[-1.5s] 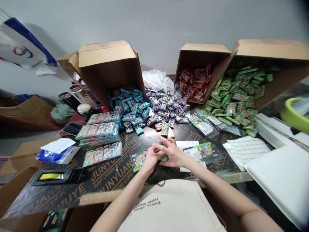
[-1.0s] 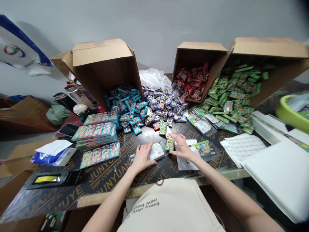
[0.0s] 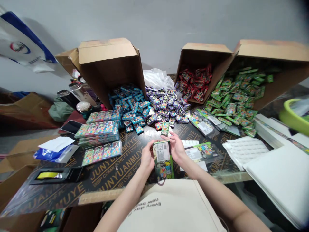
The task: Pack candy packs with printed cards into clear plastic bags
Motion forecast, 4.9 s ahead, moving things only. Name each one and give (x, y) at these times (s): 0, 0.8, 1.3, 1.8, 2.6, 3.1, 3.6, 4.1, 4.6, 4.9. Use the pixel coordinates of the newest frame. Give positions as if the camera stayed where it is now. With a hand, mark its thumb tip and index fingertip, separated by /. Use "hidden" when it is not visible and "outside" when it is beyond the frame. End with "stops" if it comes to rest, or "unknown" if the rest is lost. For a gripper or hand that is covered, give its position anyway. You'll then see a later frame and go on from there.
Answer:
clear bag with printed card: (163, 160) (165, 161) (168, 159) (169, 159) (166, 160) (166, 158) (152, 159) (160, 161) (155, 165) (151, 166)
left hand: (155, 141)/(159, 141) (162, 142)/(161, 142) (163, 145)/(166, 146) (163, 144)/(166, 146) (161, 145)/(161, 146) (160, 144)/(162, 141) (159, 175)/(165, 163) (159, 147)/(161, 141) (154, 149)/(154, 148) (152, 149)/(153, 148)
right hand: (169, 137)/(170, 132) (169, 140)/(168, 140) (179, 139)/(175, 137) (185, 141)/(186, 141) (164, 141)/(165, 132) (173, 135)/(173, 129) (190, 141)/(191, 142) (189, 138)/(191, 139) (156, 142)/(159, 142) (153, 147)/(156, 146)

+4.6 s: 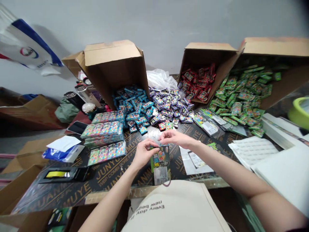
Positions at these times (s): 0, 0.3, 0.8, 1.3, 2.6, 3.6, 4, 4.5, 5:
clear bag with printed card: (161, 165) (159, 166) (158, 164) (107, 153) stops
clear bag with printed card: (206, 124) (206, 124) (206, 124) (206, 122) (152, 146) (158, 151) (158, 163) (157, 162) (153, 161)
left hand: (159, 149)/(158, 148) (157, 149)/(158, 148) (156, 153)/(157, 150) (128, 159)/(127, 149) (162, 152)/(154, 135) (156, 147)/(155, 150) (164, 156)/(163, 152) (162, 155)/(166, 150) (159, 156)/(163, 145)
right hand: (161, 142)/(164, 143) (158, 147)/(161, 146) (161, 138)/(161, 135) (209, 127)/(211, 125) (168, 140)/(168, 132) (163, 143)/(167, 136) (165, 149)/(169, 147) (168, 144)/(165, 131) (166, 137)/(169, 129)

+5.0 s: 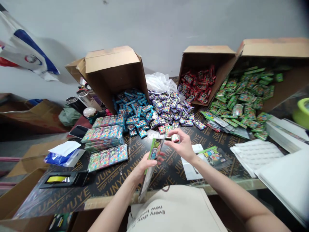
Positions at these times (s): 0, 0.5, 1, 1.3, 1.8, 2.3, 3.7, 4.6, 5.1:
clear bag with printed card: (151, 166) (157, 168) (161, 159) (165, 152) (168, 165) (169, 167) (148, 156) (149, 171) (149, 172)
blue candy pack: (142, 133) (142, 133) (142, 133) (142, 133) (142, 133) (142, 133) (142, 133) (144, 138) (151, 145)
left hand: (157, 161)/(162, 149) (162, 162)/(163, 156) (158, 148)/(157, 155) (162, 157)/(162, 152) (159, 143)/(163, 144) (163, 152)/(165, 149) (127, 157)/(125, 155) (124, 154)/(115, 145) (165, 184)/(169, 162)
right hand: (165, 141)/(168, 133) (164, 158)/(159, 142) (162, 146)/(161, 143) (168, 161)/(165, 153) (170, 142)/(169, 142) (173, 149)/(171, 145) (160, 150)/(157, 145) (148, 145)/(140, 134) (152, 151)/(148, 139)

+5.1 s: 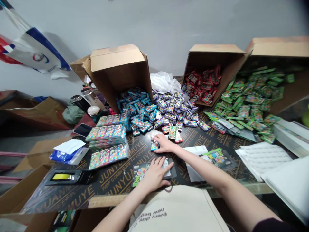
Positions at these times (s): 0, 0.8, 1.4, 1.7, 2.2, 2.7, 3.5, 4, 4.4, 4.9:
clear bag with printed card: (152, 173) (154, 163) (150, 164) (150, 164) (152, 162) (159, 159) (162, 159) (164, 159) (164, 159) (161, 156)
blue candy pack: (154, 146) (173, 158) hidden hidden hidden hidden hidden hidden hidden hidden
purple candy pack: (203, 126) (203, 126) (202, 126) (201, 129) (199, 128) (179, 147) (176, 152) (177, 152) (173, 155) (170, 152)
left hand: (169, 186)/(174, 163) (169, 169)/(160, 144) (167, 166)/(162, 143) (168, 167)/(164, 144) (169, 165)/(160, 140) (175, 167)/(162, 139) (174, 170)/(160, 139) (175, 169)/(159, 139) (175, 168)/(160, 138) (173, 164)/(159, 138)
right hand: (155, 152)/(151, 140) (174, 174)/(170, 147) (207, 133)/(200, 123) (206, 137)/(193, 125) (204, 135)/(195, 122) (181, 157)/(179, 135) (178, 163)/(174, 142) (179, 166)/(176, 142) (180, 169)/(174, 150) (180, 143)/(168, 131)

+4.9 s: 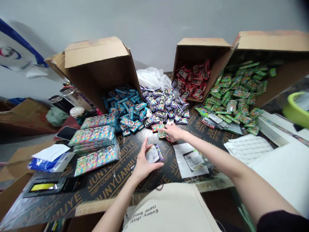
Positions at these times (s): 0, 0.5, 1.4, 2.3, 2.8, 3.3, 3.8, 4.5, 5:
clear bag with printed card: (151, 157) (144, 156) (151, 160) (149, 159) (148, 160) (140, 160) (135, 166) (147, 166) (160, 164)
purple candy pack: (159, 152) (143, 144) hidden hidden hidden hidden hidden hidden hidden
red candy pack: (170, 137) (174, 133) (164, 158) (157, 153) (154, 156) hidden hidden hidden hidden
green candy pack: (161, 133) (161, 133) (161, 133) (161, 133) (163, 139) (160, 146) (155, 161) (159, 163) hidden
left hand: (162, 164)/(147, 138) (149, 157)/(132, 136) (161, 169)/(144, 141) (159, 168)/(143, 142) (156, 165)/(152, 144) (150, 164)/(134, 142) (150, 167)/(142, 143) (159, 174)/(148, 144) (148, 147)/(153, 148)
right hand: (171, 141)/(159, 129) (176, 141)/(170, 122) (164, 171)/(160, 143) (166, 147)/(165, 132) (163, 136)/(162, 137) (165, 152)/(160, 135) (165, 169)/(154, 151) (168, 170)/(155, 152) (161, 141)/(165, 135)

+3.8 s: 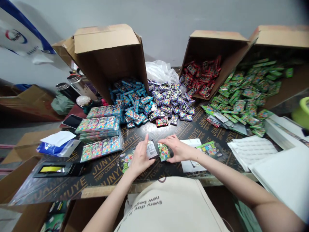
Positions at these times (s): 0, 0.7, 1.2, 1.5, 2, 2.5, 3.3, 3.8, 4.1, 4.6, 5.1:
clear bag with printed card: (140, 156) (152, 157) (164, 157) (165, 158) (167, 159) (168, 160) (170, 159) (169, 160) (168, 160) (168, 161) (154, 154)
left hand: (154, 158)/(147, 135) (163, 165)/(154, 137) (153, 139)/(158, 140) (156, 140)/(157, 139) (164, 142)/(162, 140) (166, 143)/(164, 143) (168, 147)/(172, 146) (167, 146)/(171, 146) (166, 147)/(165, 147) (168, 146)/(166, 147) (157, 170)/(168, 155)
right hand: (169, 161)/(159, 144) (172, 162)/(161, 145) (167, 134)/(170, 129) (172, 136)/(173, 128) (174, 139)/(172, 139) (173, 141)/(172, 142) (190, 140)/(191, 140) (193, 138)/(193, 139) (176, 138)/(177, 130) (164, 143)/(165, 133) (198, 138)/(198, 138)

